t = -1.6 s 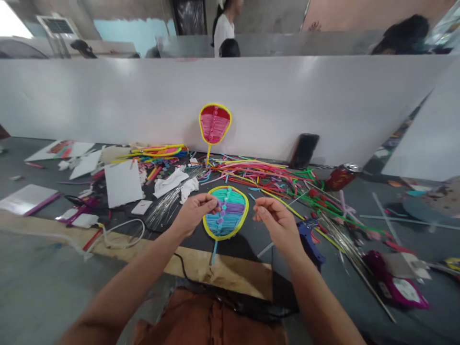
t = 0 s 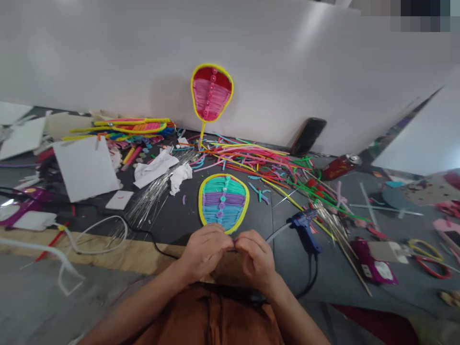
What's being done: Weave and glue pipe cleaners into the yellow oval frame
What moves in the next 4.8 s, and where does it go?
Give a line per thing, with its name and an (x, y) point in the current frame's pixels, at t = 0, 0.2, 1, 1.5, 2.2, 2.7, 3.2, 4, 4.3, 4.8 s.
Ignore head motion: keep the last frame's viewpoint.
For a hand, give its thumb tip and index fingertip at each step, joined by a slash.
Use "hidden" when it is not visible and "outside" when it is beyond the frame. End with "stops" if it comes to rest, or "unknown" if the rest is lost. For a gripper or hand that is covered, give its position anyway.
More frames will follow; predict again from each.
small purple pipe cleaner coil: (234, 243) (237, 240) (236, 233) (237, 245) (230, 236) (228, 234) (224, 237) (301, 232) (295, 232) (284, 232)
blue hot glue gun: (306, 229) (306, 229) (306, 229) (306, 229) (302, 219) (337, 236) (334, 233) (309, 237) (350, 255) (330, 257)
long yellow pipe cleaner: (296, 204) (296, 204) (296, 204) (296, 204) (296, 204) (296, 203) (293, 218) (288, 206) (301, 220) (289, 216)
left hand: (225, 243)/(235, 252) (234, 239)/(237, 241) (237, 231)/(233, 236) (238, 239)/(235, 248) (229, 236)/(224, 235) (220, 235)/(227, 235) (214, 239)/(223, 240) (302, 230)/(297, 231) (287, 208)/(287, 211) (276, 227)/(282, 231)
right hand: (243, 247)/(233, 250) (243, 239)/(239, 242) (259, 235)/(254, 228) (241, 246)/(234, 240) (304, 230)/(308, 217) (332, 239)/(324, 231) (335, 234)/(321, 232) (316, 246)/(313, 229) (352, 254)/(346, 250) (340, 263)/(322, 250)

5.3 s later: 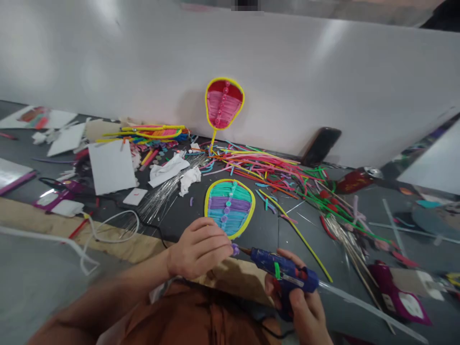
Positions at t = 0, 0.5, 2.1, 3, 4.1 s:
small purple pipe cleaner coil: (235, 249) (224, 247) (221, 239) (223, 226) (223, 229)
blue hot glue gun: (285, 271) (275, 269) (287, 253) (319, 235) (317, 236)
left hand: (223, 254)/(234, 252) (215, 254)/(221, 251) (217, 237)/(218, 239) (221, 224)/(220, 228) (221, 228)/(226, 227)
right hand: (293, 286)/(279, 252) (281, 284)/(271, 252) (286, 260)/(286, 239) (313, 236)/(307, 241) (312, 236)/(308, 233)

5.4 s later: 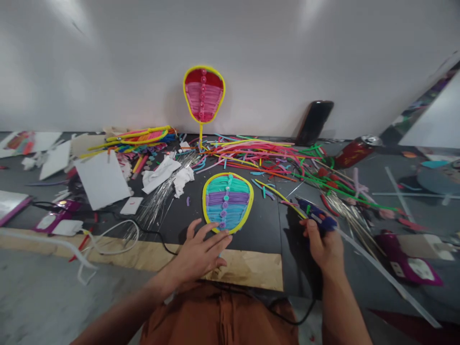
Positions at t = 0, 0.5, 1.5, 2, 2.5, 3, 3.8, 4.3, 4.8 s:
teal, purple and blue woven fan with yellow frame: (227, 202) (227, 202) (227, 202) (227, 202) (229, 202) (233, 210) (229, 210) (252, 174) (243, 177)
left hand: (227, 260)/(231, 238) (225, 257)/(229, 233) (209, 225)/(212, 206) (197, 202)/(197, 189) (204, 197)/(204, 187) (219, 202)/(219, 184) (205, 198)/(207, 193) (224, 213)/(222, 200) (219, 211)/(221, 217)
right hand: (310, 219)/(305, 221) (310, 220)/(304, 223) (310, 220)/(314, 210) (322, 213)/(326, 200) (249, 213)/(249, 196) (233, 197)/(230, 197) (261, 190)/(248, 189) (280, 180)/(275, 178) (285, 186)/(267, 174)

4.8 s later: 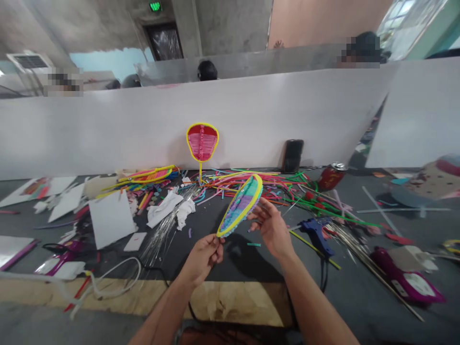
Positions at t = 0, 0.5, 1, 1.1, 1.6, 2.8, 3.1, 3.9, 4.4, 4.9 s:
teal, purple and blue woven fan with yellow frame: (241, 205) (217, 196) (218, 199) (219, 199) (209, 201) (208, 204) (222, 207) (231, 229) stops
left hand: (221, 238)/(224, 244) (210, 234)/(210, 234) (220, 238)/(222, 236) (220, 239)/(222, 236) (212, 240)/(214, 238) (199, 241)/(202, 242) (212, 246)/(215, 249) (215, 266)/(217, 262) (206, 271)/(205, 273) (206, 270)/(206, 273)
right hand: (274, 209)/(259, 200) (254, 225)/(251, 220) (223, 240)/(220, 238) (228, 237)/(225, 240) (254, 231)/(252, 231) (257, 227)/(253, 225) (231, 248)/(223, 229) (220, 274)/(218, 241) (226, 255)/(225, 229) (240, 222)/(240, 208)

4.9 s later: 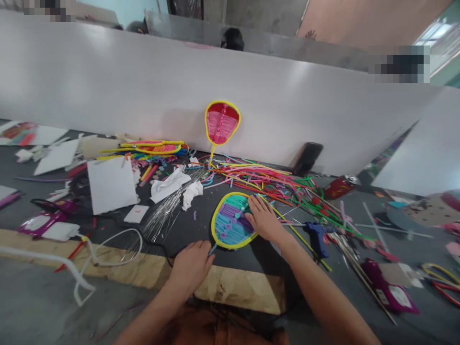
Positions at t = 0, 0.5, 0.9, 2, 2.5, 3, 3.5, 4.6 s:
teal, purple and blue woven fan with yellow frame: (236, 219) (240, 216) (242, 217) (251, 188) (238, 219) (238, 225) (237, 225) (241, 228)
left hand: (210, 253)/(209, 256) (212, 240)/(209, 249) (214, 217)/(207, 226) (227, 229)/(226, 229) (229, 264)/(232, 267) (205, 244)/(208, 231) (223, 205)/(224, 190) (219, 200)/(220, 186)
right hand: (248, 213)/(248, 199) (299, 210)/(293, 198) (275, 224)/(271, 224) (243, 241)/(235, 223) (233, 246)/(225, 249) (246, 273)/(238, 262) (253, 211)/(248, 204) (279, 193)/(274, 193)

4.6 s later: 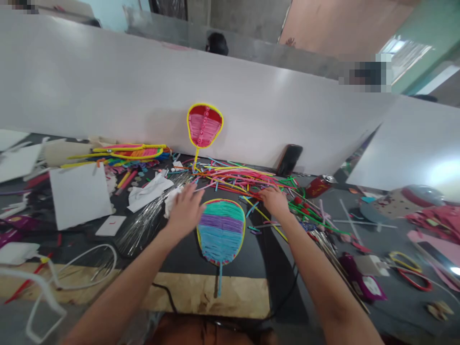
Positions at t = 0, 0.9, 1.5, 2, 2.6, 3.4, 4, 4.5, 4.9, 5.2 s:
long pink pipe cleaner: (252, 191) (301, 169) (219, 212) (176, 198) (188, 203) (262, 179) (231, 186) (284, 175) (235, 172) (231, 173)
left hand: (203, 206)/(203, 192) (228, 227)/(227, 205) (215, 212)/(219, 208) (181, 201)/(179, 193) (187, 207)/(189, 204) (237, 191)/(241, 189) (236, 188)/(238, 188) (203, 164)/(199, 159) (150, 156)/(146, 147) (117, 157)/(110, 148)
right hand: (264, 196)/(258, 196) (296, 188)/(291, 191) (257, 222)/(252, 223) (264, 206)/(262, 198) (247, 197)/(243, 194) (268, 199)/(267, 189) (251, 192)/(245, 193) (300, 173)/(297, 173) (236, 170)/(234, 168) (235, 178)/(238, 162)

